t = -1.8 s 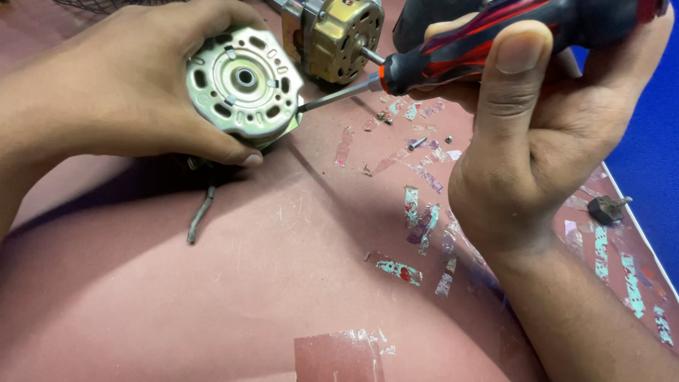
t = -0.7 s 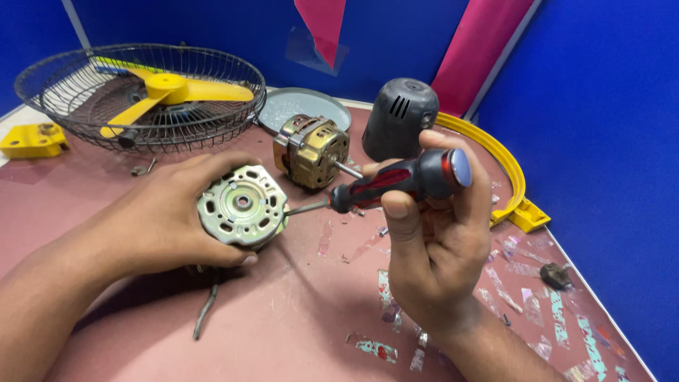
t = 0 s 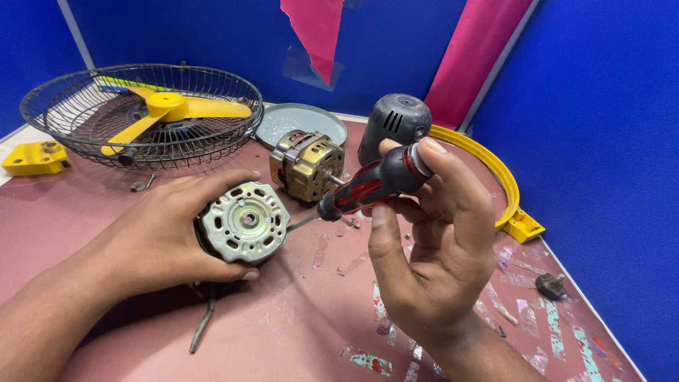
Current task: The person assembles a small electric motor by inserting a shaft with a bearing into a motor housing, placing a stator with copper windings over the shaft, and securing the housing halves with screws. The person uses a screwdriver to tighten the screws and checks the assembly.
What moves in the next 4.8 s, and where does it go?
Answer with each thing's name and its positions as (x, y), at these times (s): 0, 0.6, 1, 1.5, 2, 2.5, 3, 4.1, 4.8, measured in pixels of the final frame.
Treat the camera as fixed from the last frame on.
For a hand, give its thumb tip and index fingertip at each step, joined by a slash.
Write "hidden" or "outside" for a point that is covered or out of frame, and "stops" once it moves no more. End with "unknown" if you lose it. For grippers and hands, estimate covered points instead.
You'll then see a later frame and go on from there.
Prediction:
red and black screwdriver: (366, 188) (368, 197) (361, 193) (377, 191) (382, 205) (396, 209) (395, 213) (393, 202) (416, 187)
left hand: (246, 278)/(256, 180) (252, 274)/(253, 180) (247, 277)/(251, 180) (244, 282)/(252, 185) (244, 282)/(247, 185) (246, 279)/(249, 186) (248, 280)/(244, 182) (244, 281)/(247, 186) (235, 286)/(243, 181)
right hand: (374, 208)/(430, 150) (368, 211)/(428, 157) (354, 229)/(423, 154) (372, 223)/(452, 147) (372, 227)/(463, 147) (378, 216)/(450, 164) (369, 223)/(455, 158) (378, 211)/(458, 148) (446, 182)/(488, 136)

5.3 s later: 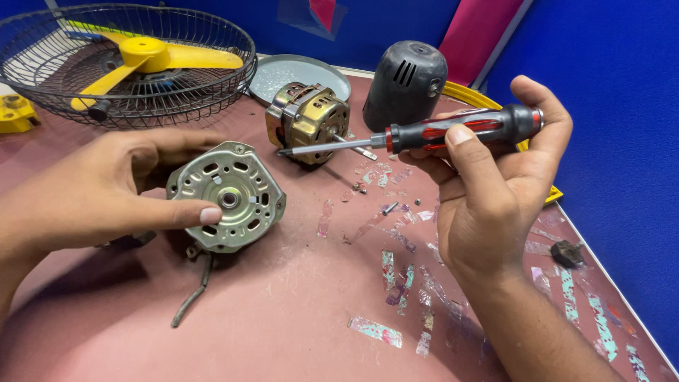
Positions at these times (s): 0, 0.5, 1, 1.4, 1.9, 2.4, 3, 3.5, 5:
silver electric motor with wire: (226, 197) (243, 204) (241, 197) stops
red and black screwdriver: (426, 135) (411, 141) (409, 145) (406, 147) (417, 142) (413, 144) (402, 157) (399, 158) (397, 164)
left hand: (216, 219)/(238, 146) (245, 222)/(240, 161) (256, 219)/(239, 155) (260, 217)/(243, 154) (257, 225)/(239, 149) (260, 220)/(242, 150) (257, 213)/(239, 136) (253, 218)/(244, 139) (250, 222)/(254, 147)
right hand: (460, 128)/(524, 70) (434, 142)/(509, 83) (429, 150)/(498, 102) (428, 152)/(497, 103) (442, 146)/(506, 97) (434, 145)/(501, 92) (413, 175)/(486, 147) (408, 172)/(480, 145) (413, 184)/(490, 138)

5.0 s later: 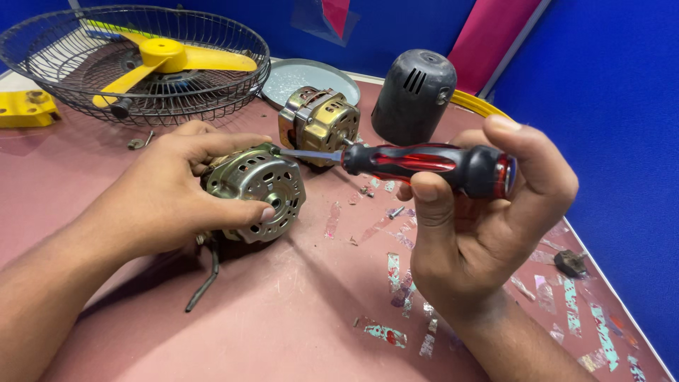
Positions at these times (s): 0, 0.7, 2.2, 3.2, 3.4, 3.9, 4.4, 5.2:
red and black screwdriver: (408, 164) (411, 154) (406, 145) (399, 160) (398, 157) (399, 156) (397, 149) (391, 150)
left hand: (261, 218)/(266, 146) (262, 218)/(267, 145) (262, 215)/(266, 144) (263, 209)/(258, 143) (265, 210)/(260, 142) (263, 208)/(260, 139) (264, 206)/(259, 143) (261, 203)/(256, 145)
right hand: (423, 184)/(498, 143) (430, 172)/(504, 135) (425, 161)/(512, 99) (419, 168)/(456, 119) (422, 171)/(471, 120) (426, 174)/(456, 118) (427, 170)/(450, 121) (424, 168)/(430, 135)

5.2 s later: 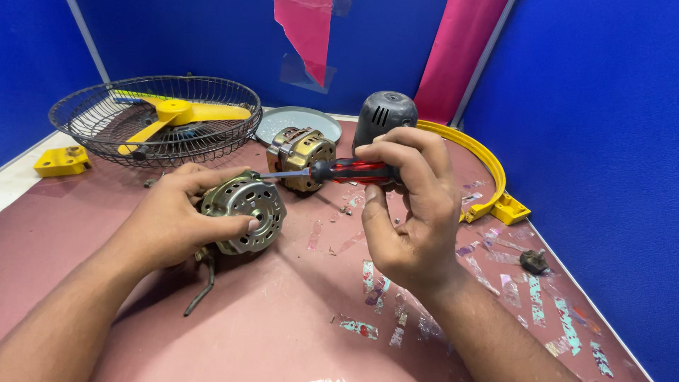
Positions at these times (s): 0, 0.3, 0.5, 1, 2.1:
right hand: (374, 183)/(372, 157) (347, 175)/(369, 150) (348, 172)/(365, 148) (356, 177)/(371, 150) (372, 179)/(391, 145)

